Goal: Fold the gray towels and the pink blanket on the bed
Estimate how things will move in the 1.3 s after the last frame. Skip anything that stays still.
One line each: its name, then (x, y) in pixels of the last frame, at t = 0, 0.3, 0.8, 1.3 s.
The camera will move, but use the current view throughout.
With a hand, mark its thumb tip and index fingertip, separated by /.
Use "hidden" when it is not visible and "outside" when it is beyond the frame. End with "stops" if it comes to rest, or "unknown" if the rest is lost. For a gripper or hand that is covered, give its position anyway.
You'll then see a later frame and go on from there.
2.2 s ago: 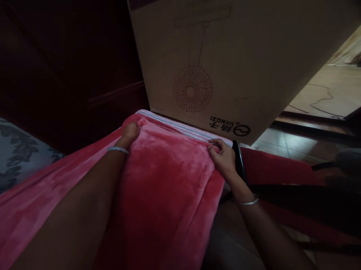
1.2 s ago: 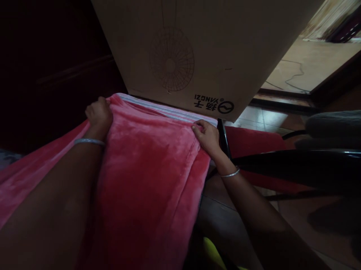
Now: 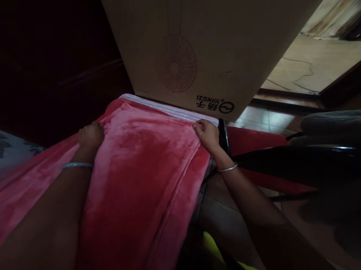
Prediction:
pink fleece blanket: (130, 206) (131, 199) (146, 183) (139, 191)
left hand: (102, 126)/(97, 129) (111, 117)/(105, 122) (122, 102)/(119, 99) (141, 111)/(134, 99)

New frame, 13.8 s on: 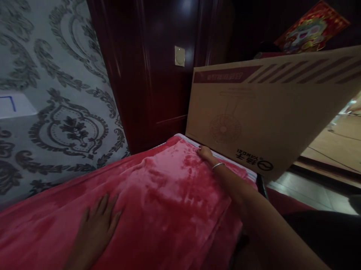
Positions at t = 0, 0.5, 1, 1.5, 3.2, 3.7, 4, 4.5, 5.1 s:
pink fleece blanket: (135, 214) (139, 209) (140, 205) (141, 207) (143, 206) (144, 198) (143, 203) (137, 208) (109, 243)
right hand: (197, 151)/(198, 150) (195, 146)/(196, 146) (197, 148)/(201, 151) (203, 151)/(207, 155) (188, 140)/(190, 140) (187, 141)/(189, 142) unknown

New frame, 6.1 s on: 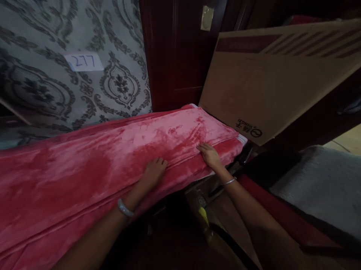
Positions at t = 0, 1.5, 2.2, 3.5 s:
pink fleece blanket: (121, 165) (123, 175) (118, 174) (111, 184)
left hand: (161, 167)/(164, 168) (37, 244)/(50, 233) outside outside
right hand: (203, 150)/(196, 147) (143, 184)/(136, 183) (140, 192)/(138, 183) (135, 184)/(130, 179)

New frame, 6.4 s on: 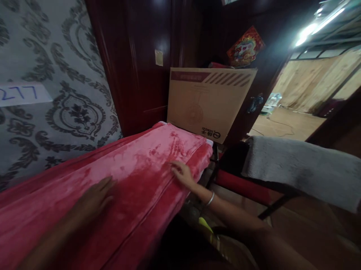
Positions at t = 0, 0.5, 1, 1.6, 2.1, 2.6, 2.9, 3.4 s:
pink fleece blanket: (110, 191) (121, 183) (121, 182) (126, 176) (125, 175) (124, 179) (123, 181) (126, 179)
left hand: (110, 195)/(113, 184) (141, 195)/(145, 182) (144, 198)/(148, 179) stops
right hand: (171, 169)/(167, 163) (201, 139)/(201, 141) (202, 139)/(204, 134) (205, 140)/(204, 136) (192, 143)/(194, 138) (186, 145)/(188, 140) stops

